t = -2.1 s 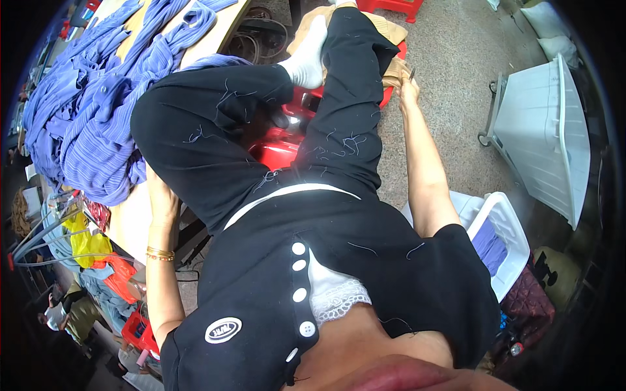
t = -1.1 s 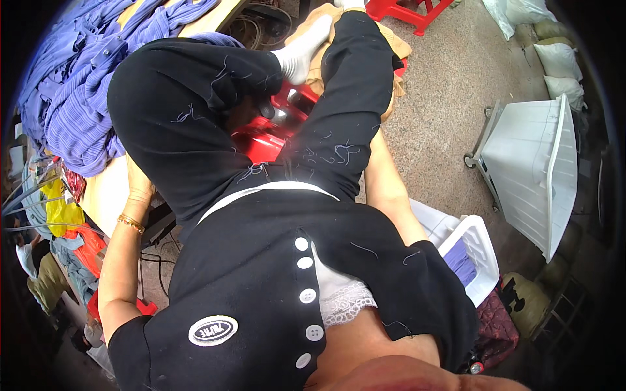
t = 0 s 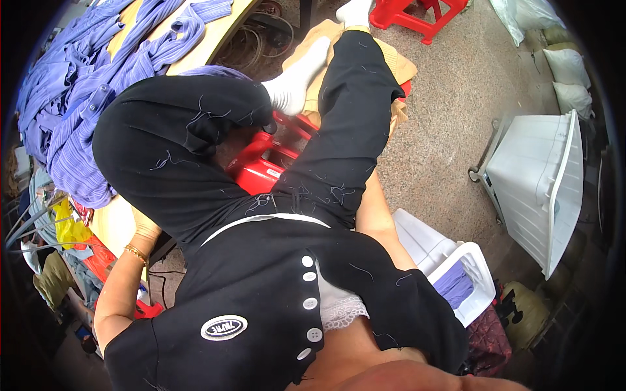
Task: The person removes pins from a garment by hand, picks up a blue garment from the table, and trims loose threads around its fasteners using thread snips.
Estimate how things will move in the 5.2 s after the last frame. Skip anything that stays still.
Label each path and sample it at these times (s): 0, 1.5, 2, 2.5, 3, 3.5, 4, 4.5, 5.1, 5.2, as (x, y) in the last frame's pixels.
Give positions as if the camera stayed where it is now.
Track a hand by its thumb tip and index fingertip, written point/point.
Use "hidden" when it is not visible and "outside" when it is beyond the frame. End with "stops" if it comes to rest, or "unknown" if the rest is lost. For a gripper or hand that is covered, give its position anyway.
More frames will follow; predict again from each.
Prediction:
thread snips: hidden (519, 91) (558, 70) (409, 38) (392, 63) (381, 58) stops
left hand: (157, 180)/(142, 161) (166, 180)/(148, 157) (168, 181)/(153, 157) (66, 136)/(67, 129) (335, 20)/(329, 19) (331, 47)/(316, 31) (331, 47)/(318, 34) (332, 51)/(327, 39) (330, 55)/(321, 42) (331, 55)/(323, 42)
right hand: outside/(350, 0) (518, 75)/(508, 62) (561, 44)/(533, 37) (406, 28)/(399, 27) (385, 64)/(379, 65) (372, 60)/(364, 61) stops

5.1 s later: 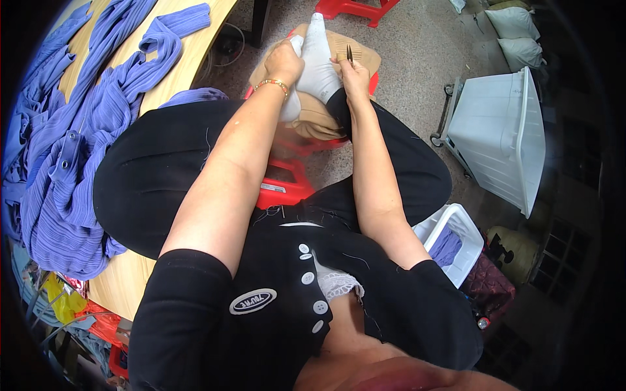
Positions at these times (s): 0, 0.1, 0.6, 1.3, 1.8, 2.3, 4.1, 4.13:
thread snips: (349, 56) (350, 56) (351, 57) (284, 69) (234, 19) outside stops
left hand: (298, 57)/(286, 44) (299, 57)/(289, 45) (304, 55)/(294, 46) (299, 59)/(289, 52) (323, 48)/(318, 41) (306, 57)/(300, 48) (313, 26)/(313, 19) (307, 27)/(304, 18)
right hand: (341, 59)/(332, 60) (341, 60)/(332, 61) (342, 58)/(335, 59) (278, 72)/(278, 67) (237, 31)/(239, 12) (250, 23)/outside (325, 72)/(308, 62) (324, 74)/(314, 63)

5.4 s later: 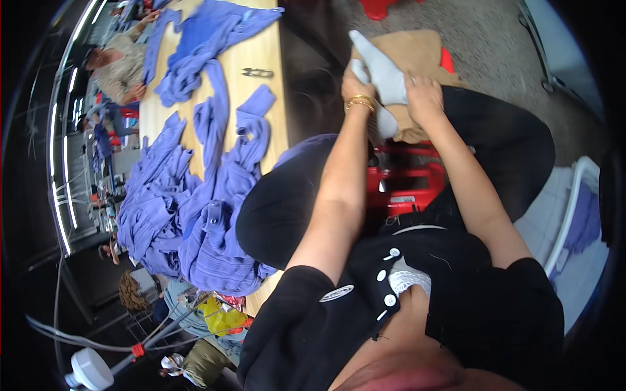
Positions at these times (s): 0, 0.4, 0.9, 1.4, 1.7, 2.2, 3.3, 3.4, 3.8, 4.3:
right hand: (415, 97)/(407, 71) (413, 97)/(406, 70) (414, 97)/(406, 71) (414, 99)/(407, 72) (391, 90)/(401, 76) (372, 65)/(376, 43) (375, 53)/(376, 38) (376, 52)/(375, 37) (371, 63)/(383, 47) (369, 58)/(386, 44)

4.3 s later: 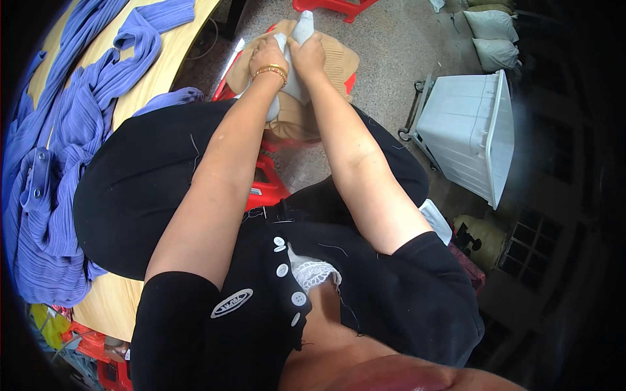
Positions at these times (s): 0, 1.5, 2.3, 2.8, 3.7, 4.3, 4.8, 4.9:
left hand: (280, 53)/(272, 41) (275, 55)/(262, 43) (258, 45)/(249, 45) (265, 37)/(263, 41) (278, 61)/(256, 47) (276, 62)/(257, 47) (271, 52)/(257, 47) (271, 62)/(256, 50)
right hand: (288, 39)/(312, 39) (288, 46)/(314, 45) (286, 36)/(305, 21) (307, 30)/(323, 20) (289, 50)/(315, 53) (290, 51)/(314, 55) (318, 34)/(309, 33) (318, 31)/(310, 30)

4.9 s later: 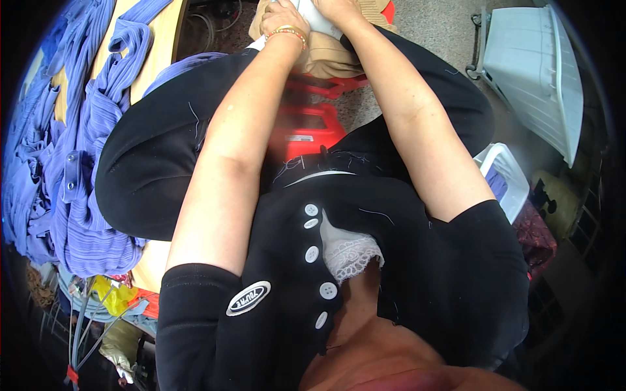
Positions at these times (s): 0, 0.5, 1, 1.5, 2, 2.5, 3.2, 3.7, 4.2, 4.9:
left hand: (291, 9)/(274, 3) (297, 55)/(289, 10) (289, 30)/(278, 4) (292, 40)/(285, 7) (286, 24)/outside (325, 69)/(333, 45) (326, 72)/(330, 49) (322, 70)/(319, 56) (356, 110)/(366, 85) (310, 158)/(311, 121)
right hand: outside outside outside outside outside outside (320, 13)/(347, 10) (316, 22)/(337, 13) (323, 22)/(347, 19) outside

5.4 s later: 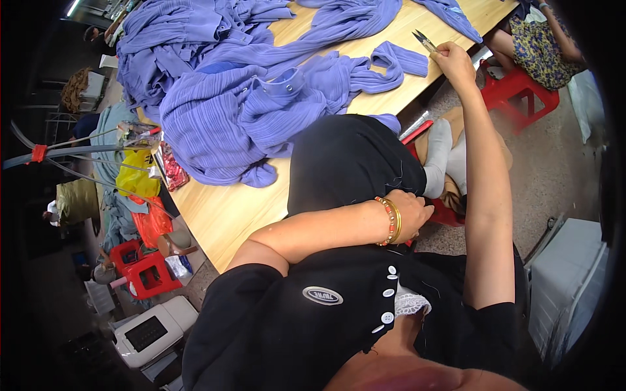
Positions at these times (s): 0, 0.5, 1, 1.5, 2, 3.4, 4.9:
thread snips: (426, 43) (473, 87) (436, 77) (448, 100) (492, 111) (521, 129) (524, 23)
blue ribbed garment with snap fasteners: (245, 112) (245, 112) (245, 112) (257, 110) (275, 94) (302, 102) (267, 103)
left hand: (411, 233)/(426, 208) (408, 174)/(437, 155) (308, 76)/(292, 76) (241, 71)/(219, 50) (251, 58)/(255, 45) unknown
right hand: (434, 53)/(440, 50) (474, 94)/(470, 86) (444, 90)/(433, 80) (456, 105)/(438, 84) (488, 119)/(476, 103) (517, 128)/(505, 121) (524, 38)/(517, 42)

